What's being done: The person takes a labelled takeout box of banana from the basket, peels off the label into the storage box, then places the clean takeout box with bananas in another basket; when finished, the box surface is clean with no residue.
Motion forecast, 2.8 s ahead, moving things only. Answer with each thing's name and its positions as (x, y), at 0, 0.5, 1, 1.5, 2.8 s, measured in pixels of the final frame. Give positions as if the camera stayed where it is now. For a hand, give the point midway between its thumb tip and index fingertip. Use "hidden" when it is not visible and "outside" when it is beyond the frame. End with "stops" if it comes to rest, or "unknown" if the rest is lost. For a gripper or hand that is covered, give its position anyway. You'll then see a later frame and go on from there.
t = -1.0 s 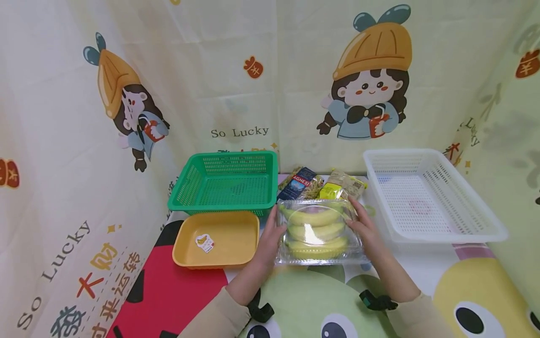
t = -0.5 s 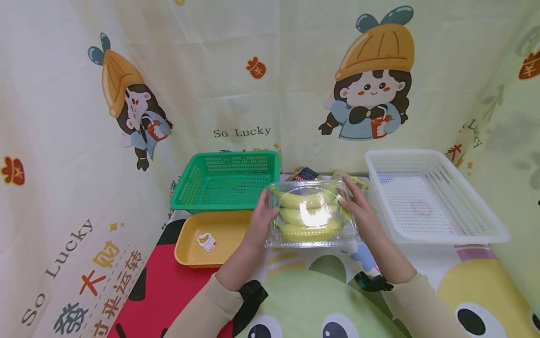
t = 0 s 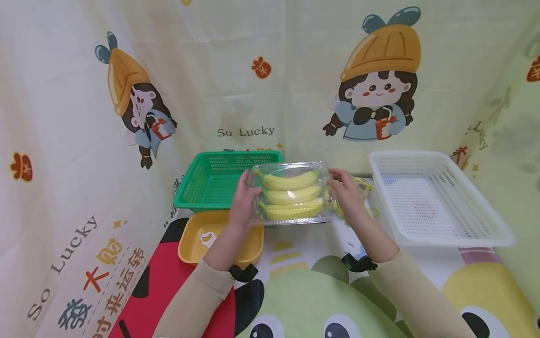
clear plastic box of bananas: (290, 193) (273, 182) (258, 176) (246, 174) hidden
left hand: (252, 178) (232, 169) (218, 161) (210, 157) unknown
right hand: (329, 174) (310, 164) (292, 160) (273, 163) unknown

